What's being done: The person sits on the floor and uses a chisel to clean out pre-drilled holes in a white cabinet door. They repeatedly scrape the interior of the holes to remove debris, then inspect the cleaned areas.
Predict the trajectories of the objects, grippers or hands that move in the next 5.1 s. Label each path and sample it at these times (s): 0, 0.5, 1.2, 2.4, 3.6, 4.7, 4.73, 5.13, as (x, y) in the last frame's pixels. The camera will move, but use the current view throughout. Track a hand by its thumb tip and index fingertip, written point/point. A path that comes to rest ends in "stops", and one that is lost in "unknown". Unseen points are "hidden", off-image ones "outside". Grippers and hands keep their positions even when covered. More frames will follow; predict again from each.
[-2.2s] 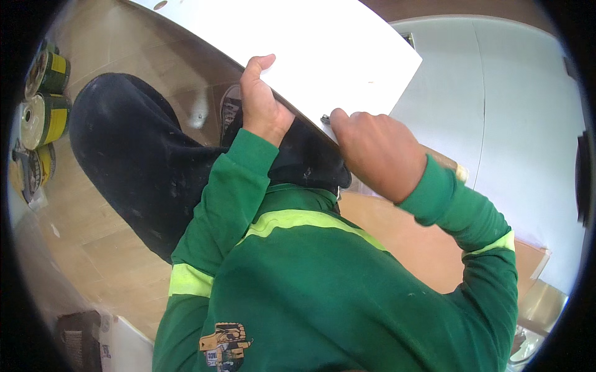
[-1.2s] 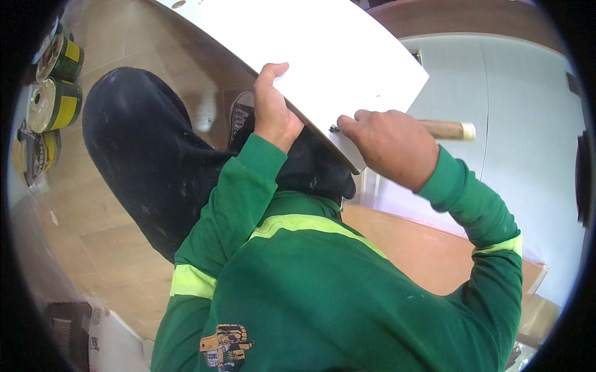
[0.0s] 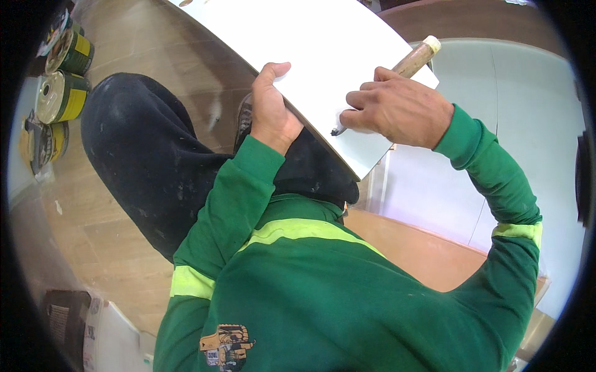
white cabinet door: (321, 58) (320, 58) (323, 59) (327, 58) (318, 43) (319, 54) (320, 53) (317, 47)
wooden-handled chisel: (389, 82) (398, 103) (396, 105) (407, 127) (400, 190) (384, 166) (384, 165) (388, 134)
left hand: (284, 62)/(300, 56) (280, 59)/(295, 54) (283, 59)/(294, 54) (283, 56)/(296, 52) (294, 60)/(316, 56) (294, 69)/(312, 64) (294, 68)/(311, 63) (291, 63)/(308, 58)
right hand: (365, 119)/(350, 119) (372, 129)/(351, 123) (376, 127)/(355, 119) (377, 121)/(373, 119) (365, 138)/(369, 152) (356, 144)/(360, 142) (356, 142)/(360, 140) (357, 130)/(362, 128)

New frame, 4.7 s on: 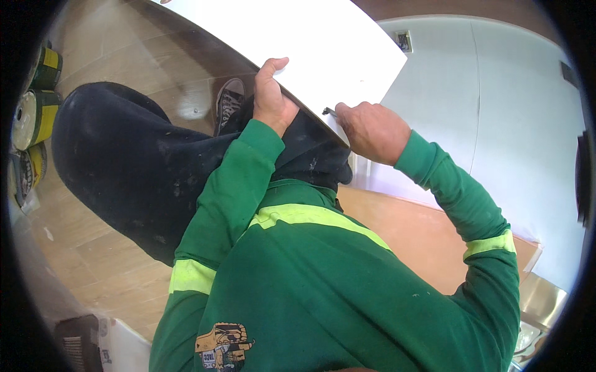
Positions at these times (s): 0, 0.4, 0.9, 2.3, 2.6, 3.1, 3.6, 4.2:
wooden-handled chisel: (372, 141) (374, 113) (379, 125) (380, 126) (375, 136) (368, 141) (364, 150) (381, 123)
right hand: (345, 122)/(348, 120) (346, 111)/(350, 109) (351, 115)/(356, 113) (354, 114)/(352, 107) (346, 121)/(350, 120) (338, 125)/(341, 122) (327, 113)/(332, 118) (348, 116)/(346, 112)

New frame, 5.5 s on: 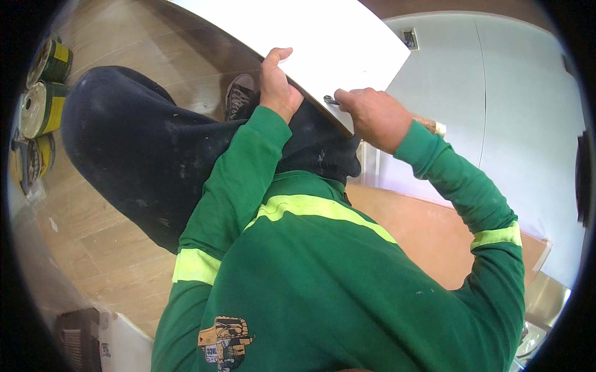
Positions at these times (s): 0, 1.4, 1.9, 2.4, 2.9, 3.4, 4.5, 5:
wooden-handled chisel: (387, 113) (389, 96) (385, 84) (389, 116) (378, 66) (387, 85) (386, 103) (386, 119)
right hand: (352, 112)/(342, 103) (356, 99)/(349, 97) (357, 103)/(342, 95) (352, 112)/(342, 102) (361, 91)/(343, 90) (362, 106)/(339, 96) (353, 111)/(339, 101) (353, 107)/(348, 104)

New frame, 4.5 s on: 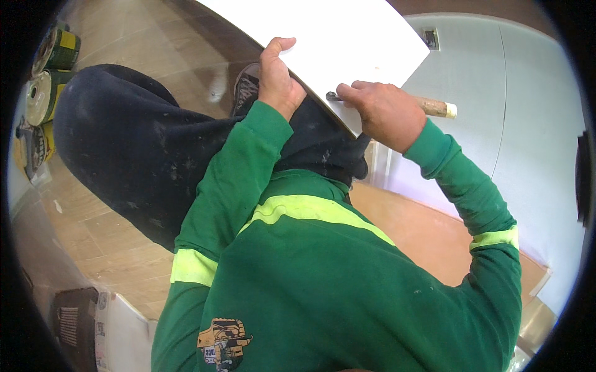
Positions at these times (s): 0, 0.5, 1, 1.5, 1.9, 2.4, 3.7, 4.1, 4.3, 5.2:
white cabinet door: (328, 33) (326, 31) (327, 29) (319, 27) (300, 32) (226, 42) (163, 104) (169, 106) (171, 108) (175, 97)
wooden-handled chisel: (396, 102) (395, 120) (398, 101) (391, 124) (388, 129) (411, 126) (196, 133) (213, 143) (221, 152) (201, 138)
left hand: (290, 37)/(300, 32) (291, 36)/(300, 31) (292, 36)/(302, 31) (291, 36)/(301, 31) (260, 48)/(267, 42) (138, 127)/(166, 103) (210, 255)/(201, 220) (205, 245)/(200, 219) (204, 246)/(198, 219) (201, 243)/(197, 215)
right hand: (359, 108)/(345, 96) (359, 104)/(355, 100) (363, 101)/(351, 95) (343, 107)/(347, 108) (365, 101)/(362, 107) (405, 70)/(384, 85) (203, 170)/(190, 180) (211, 183)/(193, 188) (206, 198)/(196, 195) (193, 182)/(179, 188)

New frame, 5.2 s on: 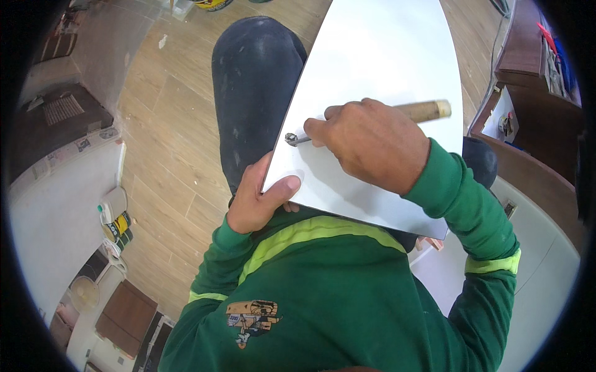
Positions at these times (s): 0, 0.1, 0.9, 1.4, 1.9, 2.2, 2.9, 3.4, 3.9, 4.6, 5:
white cabinet door: (380, 84) (378, 83) (368, 106) (366, 114) (373, 104) (374, 85) (371, 77) (377, 80) (378, 77) (379, 86) (375, 59)
wooden-handled chisel: (374, 122) (374, 114) (393, 117) (395, 125) (387, 144) (374, 133) (380, 120) (372, 143) (378, 122) (367, 151) (366, 98)
left hand: (296, 175)/(299, 157) (295, 178)/(298, 158) (272, 176)/(275, 173) (251, 136)/(263, 173) (305, 190)/(294, 175) (316, 186)/(305, 170) (324, 182)/(310, 165) stops
right hand: (339, 137)/(324, 130) (344, 134)/(327, 129) (389, 125)/(375, 108) (400, 133)/(389, 119) (378, 154)/(349, 138) (360, 143)/(323, 133) (369, 135)/(326, 134) (354, 147)/(323, 138) (359, 134)/(332, 133) (357, 150)/(325, 140) (349, 121)/(327, 126)

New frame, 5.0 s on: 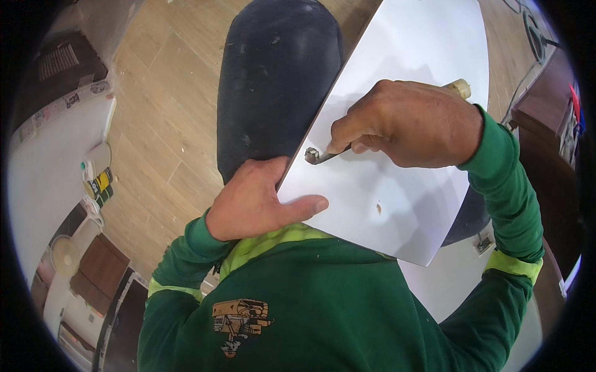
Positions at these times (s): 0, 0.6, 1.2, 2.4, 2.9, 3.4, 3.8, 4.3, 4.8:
white cabinet door: (414, 79) (409, 112) (410, 123) (440, 80) (428, 130) (412, 132) (391, 131) (385, 136) (406, 124)
wooden-handled chisel: (393, 124) (387, 167) (396, 119) (386, 182) (379, 196) (426, 173) (453, 171) (458, 160) (426, 187)
left hand: (322, 204)/(309, 174) (320, 204)/(309, 176) (323, 211)/(312, 181) (310, 192)/(301, 172) (321, 201)/(328, 168) (316, 202)/(318, 169) (308, 227)/(307, 190) (303, 212)/(297, 186) (326, 186)/(322, 167)
right hand: (366, 145)/(340, 143) (360, 167)/(334, 156) (380, 138)/(342, 146) (354, 186)/(326, 159) (364, 185)/(361, 172) (419, 162)/(416, 160) (455, 154)/(448, 159) (462, 145)/(453, 151) (421, 186)/(412, 165)

